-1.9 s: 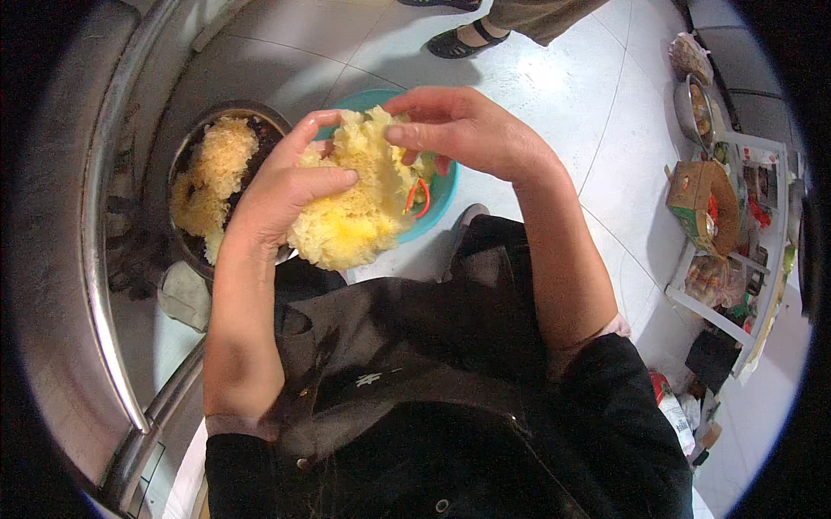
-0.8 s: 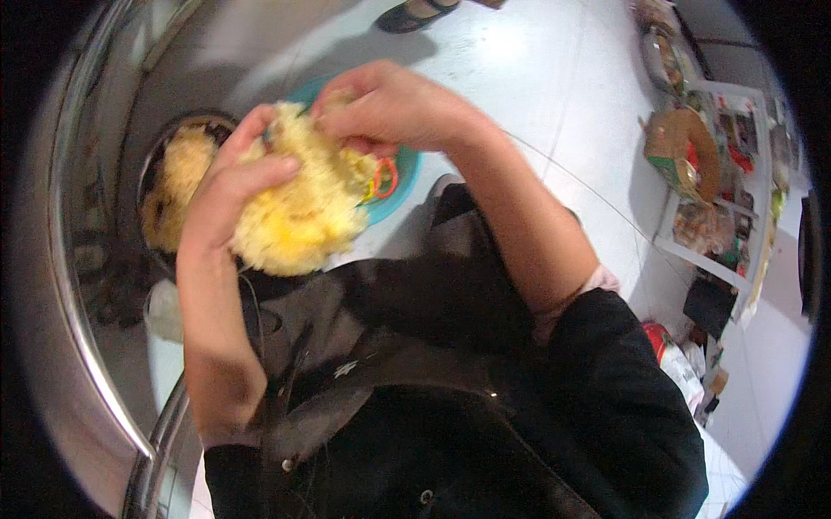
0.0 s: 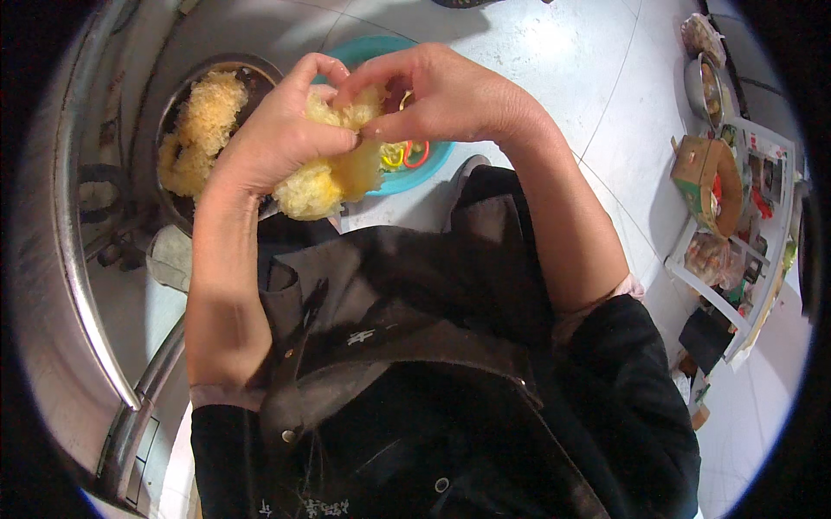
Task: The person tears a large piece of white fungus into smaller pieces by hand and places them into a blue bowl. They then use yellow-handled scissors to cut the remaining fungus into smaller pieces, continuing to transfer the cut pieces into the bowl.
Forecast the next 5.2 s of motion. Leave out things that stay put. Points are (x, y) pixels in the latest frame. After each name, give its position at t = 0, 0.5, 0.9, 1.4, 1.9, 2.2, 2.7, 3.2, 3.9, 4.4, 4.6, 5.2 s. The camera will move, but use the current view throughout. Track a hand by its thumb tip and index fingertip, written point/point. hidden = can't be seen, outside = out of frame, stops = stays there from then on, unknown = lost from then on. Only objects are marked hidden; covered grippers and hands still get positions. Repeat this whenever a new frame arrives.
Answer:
large pale yellow clump of white fungus: (327, 156) (321, 167) (321, 152) (313, 151) (318, 148) (326, 157) (327, 149) (320, 151) (319, 157) (319, 145) (318, 147) (345, 101)
left hand: (355, 134)/(351, 89) (344, 141)/(350, 92) (336, 122)/(332, 89) (322, 116)/(318, 90) (319, 113)/(318, 82) (327, 118)/(326, 90) (325, 100)/(323, 78) (324, 120)/(322, 80) (323, 123)/(326, 85) (301, 94)/(303, 72) (301, 92)/(304, 74) (302, 62)/(323, 57)
right hand: (373, 137)/(345, 104) (353, 121)/(349, 110) (370, 62)/(366, 67) (396, 71)/(397, 61) (342, 106)/(335, 79) (350, 122)/(340, 102) (352, 91)/(339, 90) (372, 92)/(348, 71) (372, 63)/(363, 54) (343, 117)/(344, 91) (347, 131)/(348, 104) (373, 66)/(376, 53)

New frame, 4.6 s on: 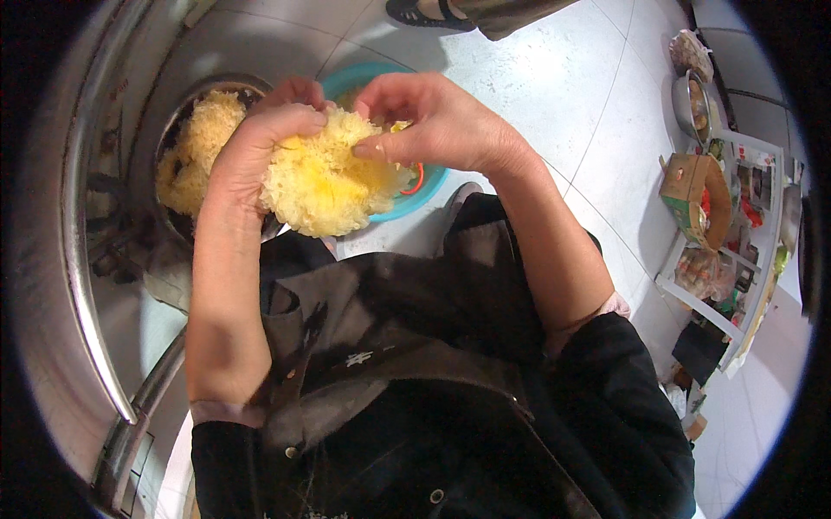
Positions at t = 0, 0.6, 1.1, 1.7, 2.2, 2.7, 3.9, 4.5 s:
large pale yellow clump of white fungus: (330, 171) (355, 128) (342, 135) (324, 123) (332, 127) (343, 143) (335, 132) (335, 135)
left hand: (315, 117)/(317, 99) (317, 87)/(335, 83) (343, 122)/(335, 87) (319, 112)/(313, 80) (329, 117)/(320, 80) (345, 135)/(339, 84) (341, 125)/(331, 86) (351, 118)/(340, 88)
right hand: (359, 157)/(359, 131) (383, 95)/(384, 81) (370, 115)/(363, 102) (397, 67)/(393, 65) (380, 88)/(384, 85) (364, 132)/(358, 119) (379, 93)/(366, 91) (374, 102)/(370, 90)

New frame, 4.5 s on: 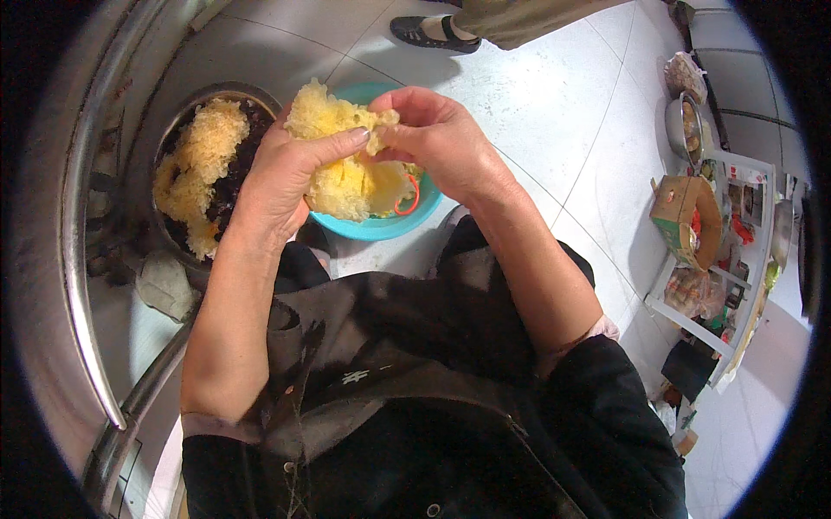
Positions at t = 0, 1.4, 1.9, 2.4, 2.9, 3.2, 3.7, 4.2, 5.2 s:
large pale yellow clump of white fungus: (340, 156) (333, 160) (343, 168) (345, 175) (344, 166) (327, 169) (344, 183) (342, 216) (339, 171)
left hand: (358, 139)/(347, 109) (357, 159)/(348, 117) (334, 150)/(345, 121) (349, 164)/(352, 114) (337, 146)/(350, 118) (326, 141)/(336, 116) (349, 161)/(361, 110) (359, 188)/(379, 129) (363, 148)/(360, 102)
right hand: (379, 125)/(376, 112) (396, 151)/(382, 148) (358, 155)/(358, 129) (356, 161)/(353, 148) (373, 134)/(362, 133) (391, 116)/(388, 126) (383, 127)/(372, 88) (379, 170)/(356, 143) (404, 105)/(397, 90)

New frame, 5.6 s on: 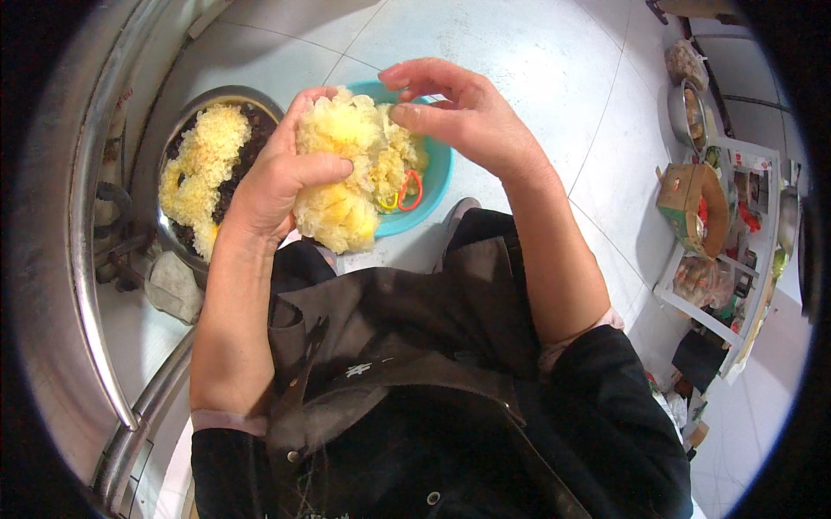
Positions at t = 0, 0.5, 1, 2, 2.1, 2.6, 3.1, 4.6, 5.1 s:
large pale yellow clump of white fungus: (338, 169) (337, 196) (354, 165) (341, 160) (345, 161) (320, 152) (338, 171) (338, 183) (338, 208)
left hand: (347, 164)/(349, 95) (347, 176)/(362, 104) (360, 158)/(361, 96) (344, 127)/(349, 97) (347, 128)/(352, 99) (309, 125)/(328, 94) (346, 153)/(353, 105) (358, 169)/(361, 105) (364, 193)/(372, 119)
right hand: (394, 125)/(386, 92) (361, 165)/(357, 137) (371, 143)/(375, 119) (355, 146)/(364, 119) (360, 146)/(367, 124) (394, 112)/(395, 99) (389, 140)/(371, 88) (399, 138)/(381, 112) (374, 177)/(351, 151)

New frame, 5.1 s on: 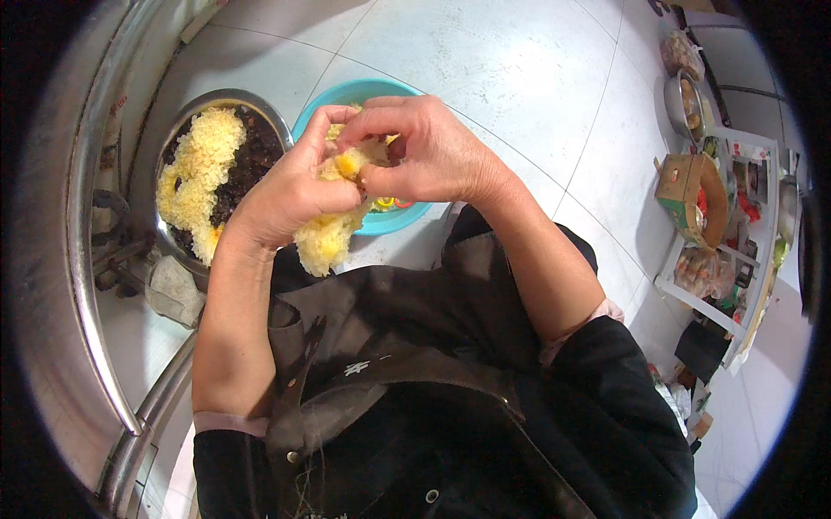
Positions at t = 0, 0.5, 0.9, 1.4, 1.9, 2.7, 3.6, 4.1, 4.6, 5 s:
large pale yellow clump of white fungus: (332, 208) (321, 175) (321, 163) (339, 182) (342, 188) (336, 166) (332, 153) (332, 147) (334, 158) (334, 149)
left hand: (357, 191)/(364, 117) (351, 149)/(345, 116) (341, 152)/(333, 109) (360, 194)/(355, 111) (362, 207)/(362, 127) (350, 162)/(352, 144) (338, 144)/(333, 138) (330, 155)/(327, 135) (337, 150)/(338, 137) (356, 155)/(345, 136)
right hand: (368, 176)/(343, 150) (382, 127)/(368, 113) (396, 135)/(388, 114) (382, 174)/(347, 145) (367, 193)/(350, 170) (368, 162)/(353, 144) (382, 102)/(371, 107) (396, 142)/(383, 115) (368, 159)/(354, 137) (367, 149)/(363, 126)

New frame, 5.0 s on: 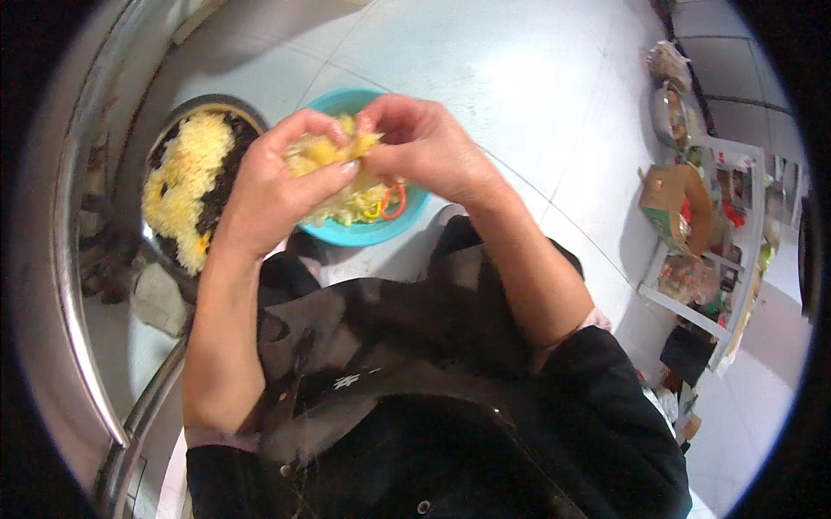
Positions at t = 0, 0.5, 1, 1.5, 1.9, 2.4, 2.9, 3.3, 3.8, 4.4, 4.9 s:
large pale yellow clump of white fungus: (327, 161) (316, 174) (307, 177) (318, 158) (325, 167) (299, 151) (328, 169) (328, 142) (271, 151) (321, 151) (326, 156)
left hand: (349, 167)/(338, 148) (315, 179)/(312, 166) (323, 180)/(317, 158) (340, 159)/(329, 127) (342, 170)/(333, 157) (311, 162)/(315, 113) (330, 185)/(344, 98) (328, 157)/(330, 129) (279, 129)/(278, 109) (345, 157)/(342, 145) (339, 163)/(344, 154)
right hand: (360, 161)/(357, 138) (341, 171)/(350, 156) (375, 166)/(365, 148) (343, 194)/(341, 170) (348, 180)/(357, 164) (379, 163)/(373, 147) (349, 187)/(336, 155) (363, 156)/(352, 136) (398, 128)/(378, 114) (357, 159)/(353, 139) (347, 170)/(350, 157)

